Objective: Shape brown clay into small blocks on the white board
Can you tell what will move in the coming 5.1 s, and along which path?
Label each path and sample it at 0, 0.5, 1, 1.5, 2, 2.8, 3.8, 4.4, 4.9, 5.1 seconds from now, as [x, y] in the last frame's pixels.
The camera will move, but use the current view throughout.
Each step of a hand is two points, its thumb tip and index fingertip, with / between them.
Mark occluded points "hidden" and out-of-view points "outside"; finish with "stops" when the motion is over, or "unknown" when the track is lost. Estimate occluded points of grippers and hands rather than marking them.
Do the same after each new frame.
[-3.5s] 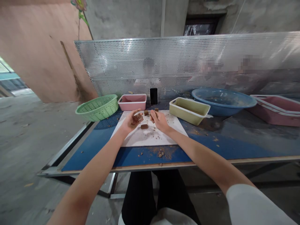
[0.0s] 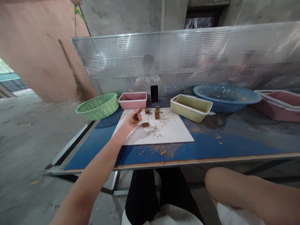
left hand: [140, 108]/[139, 111] [140, 108]/[139, 112] [142, 111]/[140, 112] [144, 113]/[143, 114] [145, 113]/[144, 115] [147, 113]/[147, 115] [147, 111]/[148, 111] [148, 112]/[149, 111] stops

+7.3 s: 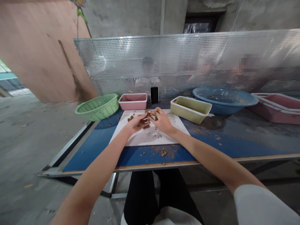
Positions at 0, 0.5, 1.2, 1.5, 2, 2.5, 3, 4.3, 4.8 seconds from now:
left hand: [148, 114]/[148, 115] [149, 115]/[149, 115] [149, 113]/[150, 114] [149, 114]/[148, 115] [147, 112]/[149, 112] [141, 111]/[143, 111] [142, 112]/[142, 112] [149, 114]/[148, 112] [149, 117]/[146, 114]
right hand: [149, 116]/[148, 114] [149, 117]/[148, 114] [149, 117]/[149, 115] [149, 117]/[149, 114] [148, 117]/[148, 115] [150, 116]/[148, 114] [150, 115]/[152, 118] [148, 118]/[149, 114] [148, 120]/[148, 118]

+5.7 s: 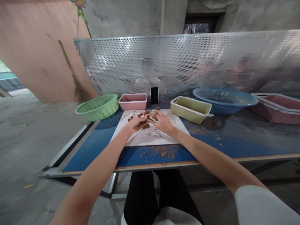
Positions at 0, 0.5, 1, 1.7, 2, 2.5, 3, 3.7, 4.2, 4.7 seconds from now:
left hand: [149, 116]/[146, 115] [145, 107]/[144, 109] [143, 122]/[146, 118] [148, 126]/[147, 117] [147, 127]/[149, 119] [145, 125]/[150, 116] [149, 125]/[147, 119] stops
right hand: [148, 119]/[147, 117] [148, 119]/[148, 117] [149, 123]/[148, 123] [149, 121]/[148, 121] [150, 120]/[147, 118] [150, 119]/[149, 119] [150, 119]/[148, 119] [151, 122]/[151, 124] [151, 120]/[149, 120] [150, 124]/[148, 124]

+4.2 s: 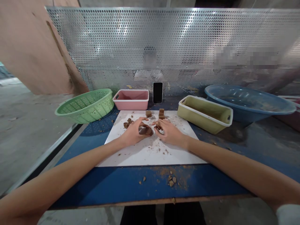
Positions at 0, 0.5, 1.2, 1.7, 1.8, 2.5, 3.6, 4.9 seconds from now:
left hand: [151, 135]/[149, 121] [151, 136]/[150, 122] [147, 132]/[149, 121] [144, 128]/[146, 121] [144, 128]/[146, 120] [143, 128]/[146, 121] [145, 133]/[149, 123] [144, 131]/[153, 134]
right hand: [154, 129]/[152, 127] [153, 133]/[150, 134] [153, 134]/[152, 133] [153, 131]/[154, 133] [152, 132]/[156, 135] [153, 134]/[152, 132] [152, 133]/[152, 134] [153, 138]/[158, 142]

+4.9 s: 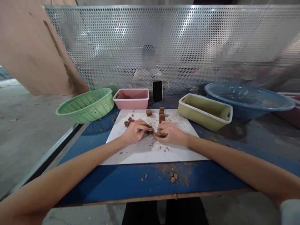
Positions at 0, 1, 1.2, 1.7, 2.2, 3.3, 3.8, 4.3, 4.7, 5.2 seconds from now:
right hand: [154, 136]/[159, 140] [154, 135]/[158, 139] [155, 133]/[158, 137] [155, 133]/[158, 137] [156, 133]/[157, 136] [155, 133]/[156, 136] [167, 113]/[165, 114] unknown

